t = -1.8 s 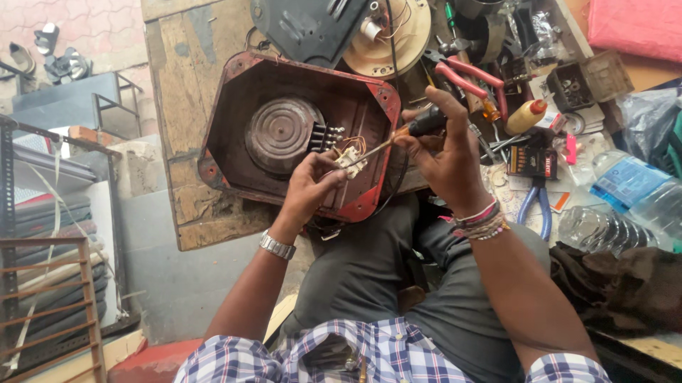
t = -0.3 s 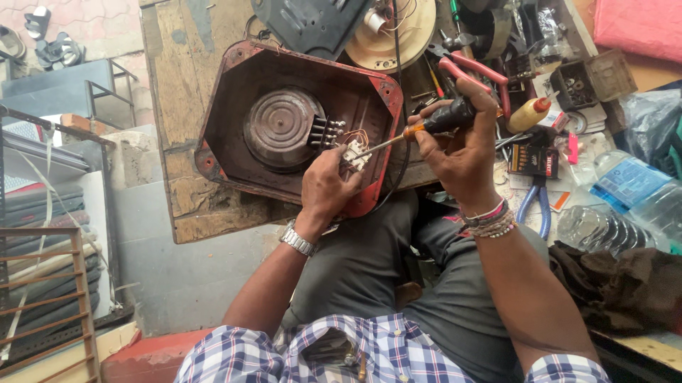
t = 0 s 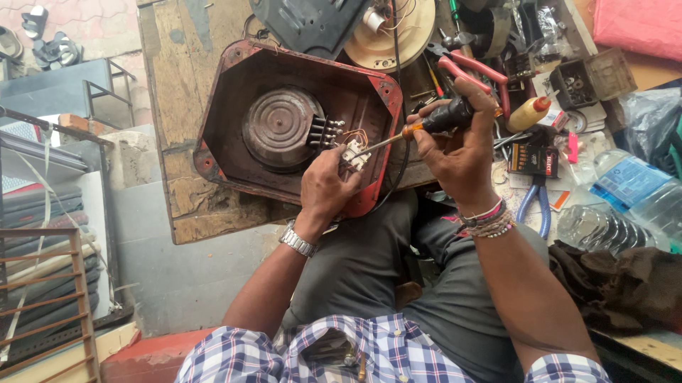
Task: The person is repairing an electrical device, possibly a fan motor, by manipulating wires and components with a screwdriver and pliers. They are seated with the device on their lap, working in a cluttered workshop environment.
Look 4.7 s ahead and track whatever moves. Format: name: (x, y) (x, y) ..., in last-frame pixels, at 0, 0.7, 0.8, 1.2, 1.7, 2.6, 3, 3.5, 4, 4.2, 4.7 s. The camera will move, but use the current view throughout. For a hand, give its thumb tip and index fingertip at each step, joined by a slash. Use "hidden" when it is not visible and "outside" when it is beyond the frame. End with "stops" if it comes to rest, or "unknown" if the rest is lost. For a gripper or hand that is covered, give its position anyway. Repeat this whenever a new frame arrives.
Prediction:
black-handled screwdriver: (437, 119) (430, 114) (427, 114) (423, 113) (455, 115) (369, 163) (368, 159) stops
left hand: (358, 171)/(344, 145) (356, 171)/(344, 147) (357, 171)/(344, 147) (357, 171)/(344, 147) (359, 168)/(341, 143) (346, 177)/(335, 163) (345, 174)/(336, 160) (349, 172)/(343, 168) (347, 169)/(343, 167) (349, 170)/(343, 168) (350, 170)/(340, 158)
right hand: (420, 133)/(456, 89) (413, 128)/(445, 73) (409, 127)/(439, 73) (400, 125)/(437, 74) (434, 123)/(478, 77) (361, 178)/(370, 141) (357, 171)/(362, 138) (352, 170)/(364, 141) (353, 169)/(364, 143) stops

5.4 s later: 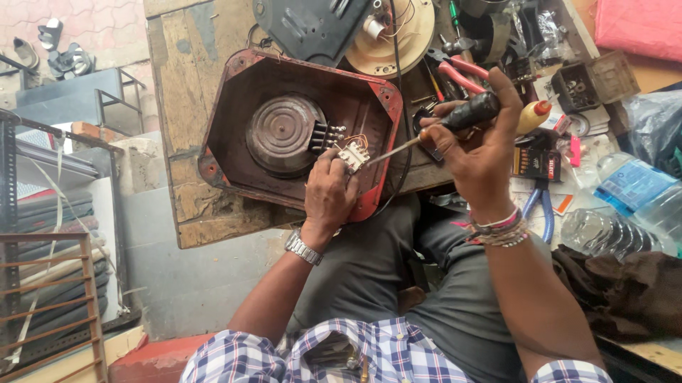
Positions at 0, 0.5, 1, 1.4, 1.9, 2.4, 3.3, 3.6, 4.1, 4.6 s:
black-handled screwdriver: (458, 118) (451, 116) (439, 113) (440, 108) (431, 114) (435, 108) (426, 116) (422, 119) (449, 118) (440, 121)
right hand: (433, 127)/(488, 76) (424, 126)/(469, 84) (423, 129)/(458, 75) (417, 123)/(450, 70) (413, 128)/(446, 69) (409, 124)/(444, 65) (403, 131)/(437, 76) (398, 135)/(428, 82) (430, 131)/(459, 84) (424, 136)/(448, 90)

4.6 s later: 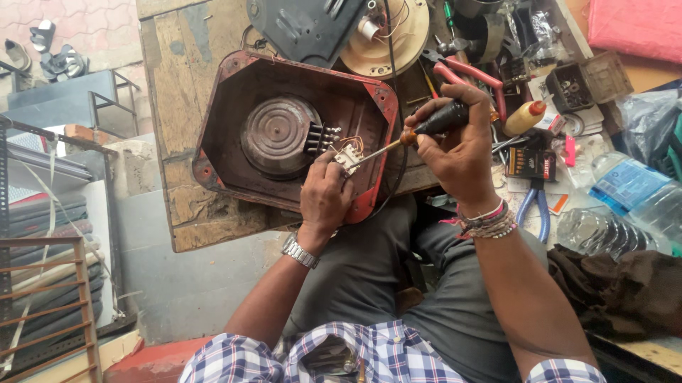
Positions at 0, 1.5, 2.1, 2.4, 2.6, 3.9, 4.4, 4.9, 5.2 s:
black-handled screwdriver: (437, 121) (423, 116) (422, 117) (422, 113) (420, 114) (534, 95) (468, 109) (468, 117) (468, 117)
left hand: (348, 178)/(339, 171) (350, 177)/(340, 170) (349, 176)/(339, 168) (350, 176)/(339, 169) (350, 175)/(340, 169) (360, 177)/(348, 172) (340, 163)/(323, 150) (342, 170)/(338, 157) (335, 161)/(334, 158)
right hand: (421, 137)/(445, 91) (402, 130)/(427, 79) (403, 136)/(425, 82) (397, 125)/(430, 76) (390, 128)/(430, 80) (499, 91)/(539, 81) (467, 114)/(467, 81) (363, 177)/(370, 144) (347, 178)/(358, 141)

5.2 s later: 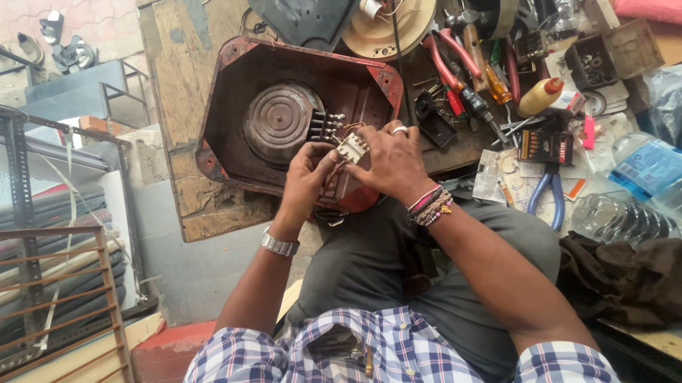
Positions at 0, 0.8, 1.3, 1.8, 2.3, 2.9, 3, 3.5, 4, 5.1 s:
white wired rotary switch: (353, 148) (351, 147) (353, 149) (356, 148) (353, 147) (351, 161) (354, 162) stops
left hand: (335, 153)/(335, 150) (326, 143)/(331, 152) (348, 150)/(351, 157) (350, 170)/(343, 143) (339, 136)/(357, 156) (361, 175)/(352, 162) (361, 179)/(347, 160) (370, 188)/(354, 168) (377, 199)/(344, 145) (377, 197)/(365, 147)
right hand: (349, 170)/(359, 131) (367, 154)/(372, 129) (390, 135)/(398, 122) (388, 140)/(395, 126) (387, 138)/(403, 120) (380, 147)/(400, 105) (379, 146)/(399, 103) (378, 150)/(403, 103) (375, 150)/(397, 103) (374, 148)/(395, 102)

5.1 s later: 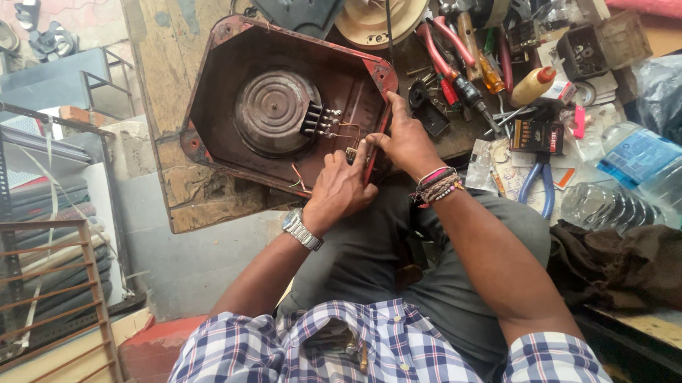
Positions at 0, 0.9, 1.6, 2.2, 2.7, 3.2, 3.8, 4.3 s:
left hand: (373, 187)/(362, 137) (372, 185)/(365, 152) (373, 177)/(359, 164) (373, 178)/(356, 170) (369, 182)/(358, 171) (368, 187)/(355, 178) (369, 193)/(357, 184) (379, 172)/(364, 148)
right hand: (370, 138)/(392, 92) (374, 136)/(396, 91) (379, 125)/(384, 116) (344, 143)/(339, 102) (313, 145)/(334, 114) (313, 149)/(334, 126) (312, 150)/(334, 125) (429, 152)/(437, 138)

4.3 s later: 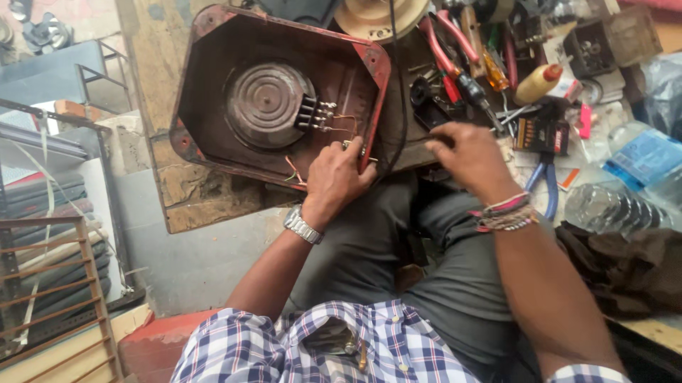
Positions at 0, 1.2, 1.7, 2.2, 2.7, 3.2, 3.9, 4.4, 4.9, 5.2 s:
red motor housing: (279, 101) (279, 96) (274, 91) (272, 88) (272, 90) (272, 89) (274, 95) (271, 105) (277, 104) (277, 103)
black plastic knob piece: (427, 105) (427, 105) (424, 98) (422, 115) (422, 127) stops
small metal screw: hidden hidden hidden hidden hidden hidden (421, 68) (426, 75) (371, 143) (369, 142)
left hand: (374, 165)/(359, 141) (370, 165)/(363, 132) (370, 165)/(361, 130) (370, 165)/(361, 128) (368, 165)/(360, 129) (370, 166)/(359, 129) (371, 161)/(357, 129) (348, 139)/(346, 133) stops
right hand: (425, 145)/(434, 131) (451, 125)/(458, 119) (418, 130)/(421, 126) (426, 91)/(436, 87) (438, 114)/(445, 110) (434, 86)/(444, 79) (431, 65)/(431, 60) (434, 90)/(429, 83) (375, 150)/(375, 143) (370, 147)/(369, 143)

